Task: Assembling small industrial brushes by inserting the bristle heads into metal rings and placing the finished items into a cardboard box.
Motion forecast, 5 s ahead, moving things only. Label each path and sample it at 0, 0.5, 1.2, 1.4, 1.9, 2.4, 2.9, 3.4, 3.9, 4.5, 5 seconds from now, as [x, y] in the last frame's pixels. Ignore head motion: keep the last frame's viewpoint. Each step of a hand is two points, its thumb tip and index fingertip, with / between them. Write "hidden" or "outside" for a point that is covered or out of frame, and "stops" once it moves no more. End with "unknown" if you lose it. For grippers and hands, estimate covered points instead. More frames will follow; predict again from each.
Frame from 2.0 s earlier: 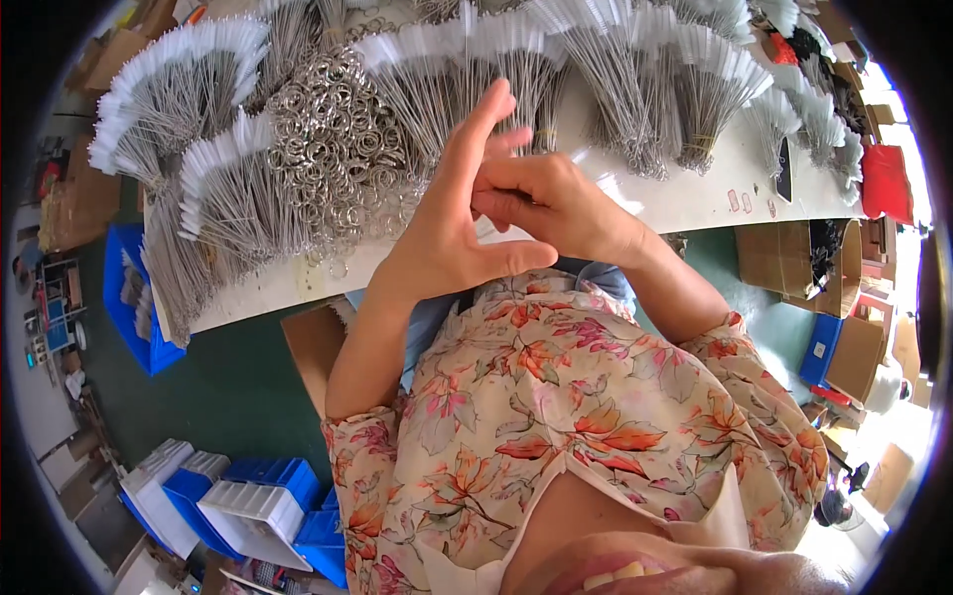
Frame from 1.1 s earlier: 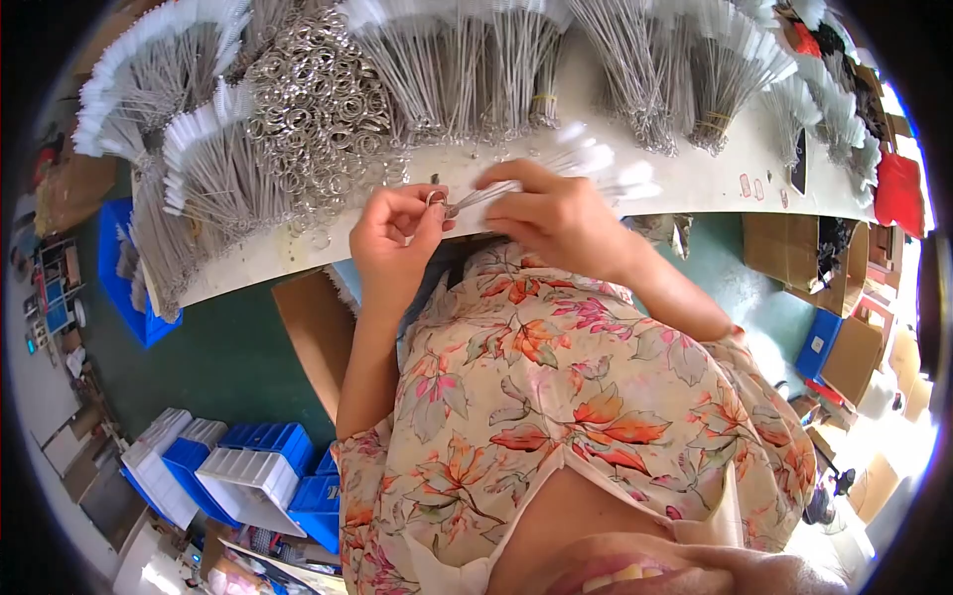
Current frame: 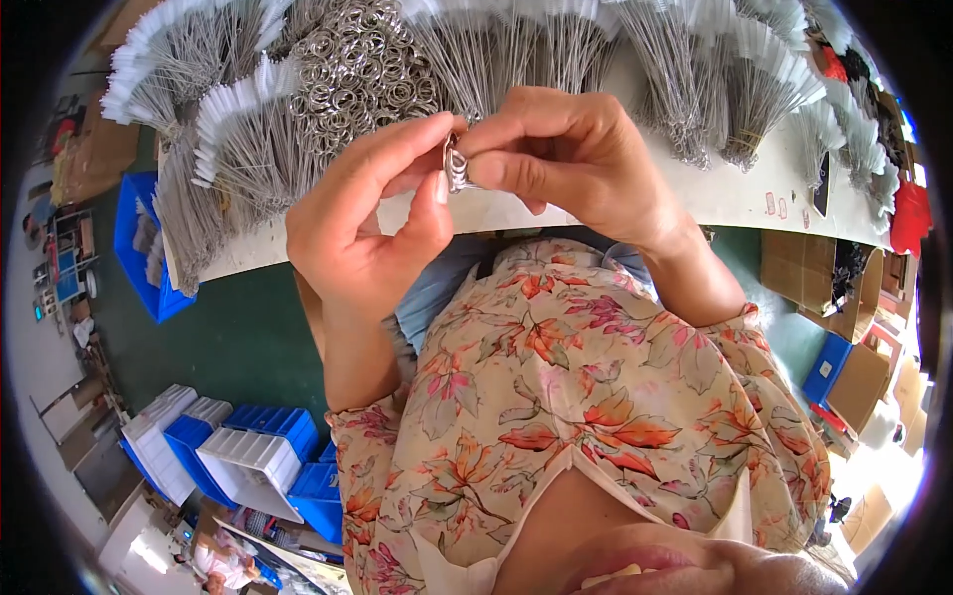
metal ring: [451, 161] [414, 163] [347, 220] [258, 303] hidden hidden hidden hidden hidden hidden hidden
bunch of white-bristled wire brushes: [471, 176] [462, 182] [361, 239] [301, 336] [361, 336] [409, 334] hidden hidden hidden hidden hidden
left hand: [437, 169]/[432, 114] [398, 146]/[414, 134] [313, 228]/[340, 213] [235, 312]/[250, 291] [372, 291]/[370, 290] [429, 329]/[426, 326] [106, 168]/[103, 155] [156, 60]/[149, 63] outside [230, 13]/[226, 20] outside
right hand: [482, 168]/[465, 159] [486, 172]/[469, 163] [396, 235]/[383, 223] [367, 260]/[354, 249] [426, 219]/[425, 214] [429, 217]/[428, 211] [466, 103]/[453, 91] outside unknown

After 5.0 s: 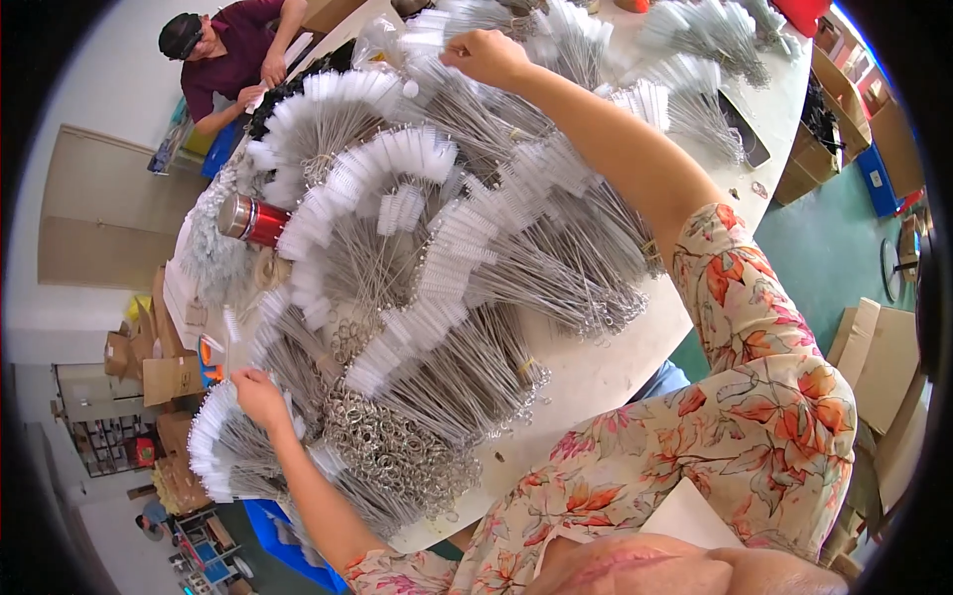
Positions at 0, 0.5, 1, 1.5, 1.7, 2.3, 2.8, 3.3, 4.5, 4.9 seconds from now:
metal ring: hidden hidden hidden hidden hidden hidden [451, 457] [444, 489] [443, 526] [492, 455]
bunch of white-bristled wire brushes: [231, 342] [246, 356] [327, 439] [428, 505] [537, 459] [561, 456] [580, 381] [494, 486] [461, 525] [535, 407]
left hand: [251, 369]/[252, 373] [261, 385]/[263, 389] [326, 444]/[338, 425] [400, 466]/[395, 464] [494, 435]/[483, 443] [545, 460]/[530, 458] [457, 463]/[451, 463] [433, 492]/[433, 482] [443, 529]/[424, 519] [362, 522]/[356, 514]
right hand: [448, 57]/[449, 57] [454, 88]/[464, 76] [343, 93]/[349, 91] [423, 439]/[403, 427] [458, 397]/[446, 410] [550, 455]/[551, 451] [524, 430]/[526, 423] [467, 508]/[459, 505] [458, 528]/[457, 523] [507, 449]/[496, 453]

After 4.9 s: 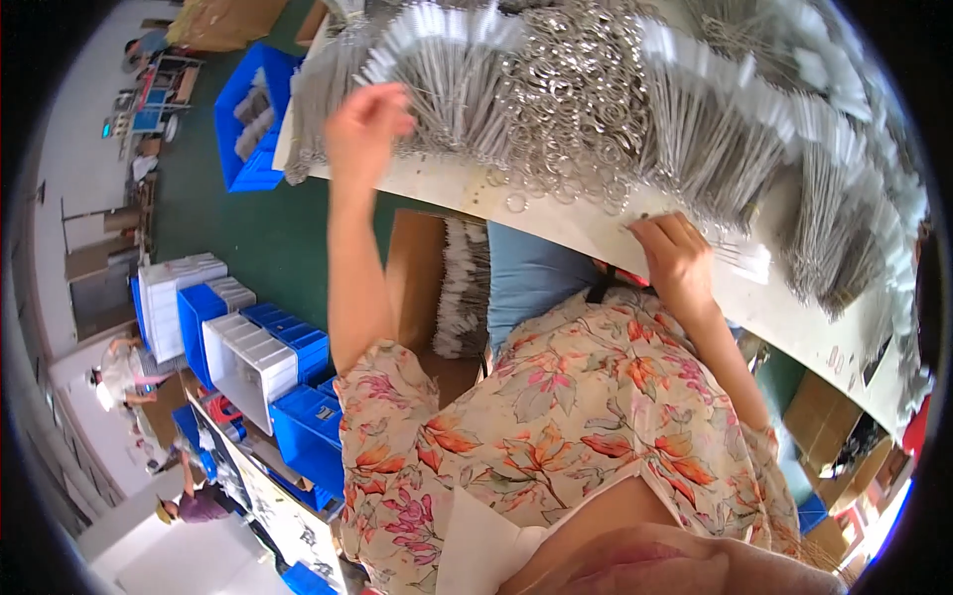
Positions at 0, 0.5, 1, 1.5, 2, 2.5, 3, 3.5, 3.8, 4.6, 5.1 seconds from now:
bunch of white-bristled wire brushes: [715, 250] [699, 239] stops
bunch of white-bristled wire brushes: hidden hidden hidden hidden hidden [578, 189] [538, 79] [510, 98] [498, 97] [610, 58] [558, 99]
left hand: [403, 105]/[405, 93] [353, 74]/[342, 80] [361, 88]/[359, 95] [396, 92]/[395, 104] [318, 64]/[316, 56] [597, 192]/[601, 183] [547, 117]/[552, 93] [531, 124]/[554, 118] [493, 130]/[523, 127] [599, 107]/[631, 123] [634, 83]/[638, 74]
right hand: [643, 237]/[639, 227] [654, 243]/[652, 233] [712, 102]/[727, 104] [723, 105]/[739, 104] [790, 111]/[787, 107] [866, 223]/[864, 219] [854, 218]/[855, 224] outside outside unknown

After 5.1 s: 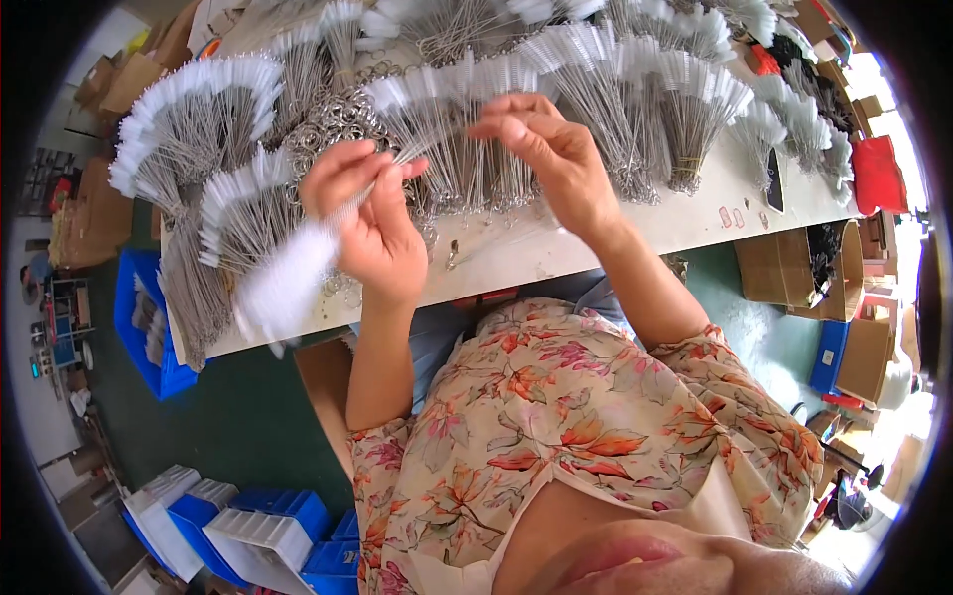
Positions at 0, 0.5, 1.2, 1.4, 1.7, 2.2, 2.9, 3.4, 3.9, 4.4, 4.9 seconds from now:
metal ring: [451, 260] [447, 262] [441, 264] [438, 262] [418, 289] [423, 294] [411, 271] [410, 289] [376, 303] [320, 354] hidden
bunch of white-bristled wire brushes: [518, 231] [518, 231] [518, 231] [521, 230] [470, 279] [454, 296] [450, 292] [460, 304] [428, 307] [369, 364] [328, 454]
bunch of white-bristled wire brushes: [343, 216] [493, 228] [687, 232] [577, 238] [480, 289] [466, 306] hidden hidden hidden hidden hidden
left hand: [384, 167]/[384, 158] [465, 224]/[367, 126] [445, 269]/[433, 264] [440, 270]/[437, 269] [403, 290]/[409, 272] [416, 301]/[423, 272] [401, 284]/[390, 250] [402, 281]/[398, 262] [341, 302]/[347, 280] [296, 369]/[309, 361] [321, 417]/[324, 415]
right hand: [503, 134]/[481, 121] [478, 216]/[470, 225] [616, 238]/[619, 237] [497, 275]/[498, 268] [460, 293]/[450, 286] [461, 293]/[457, 304] [421, 265]/[418, 266] [431, 291]/[422, 286] [396, 304]/[391, 301] [347, 366]/[338, 360] [391, 318]/[396, 312]

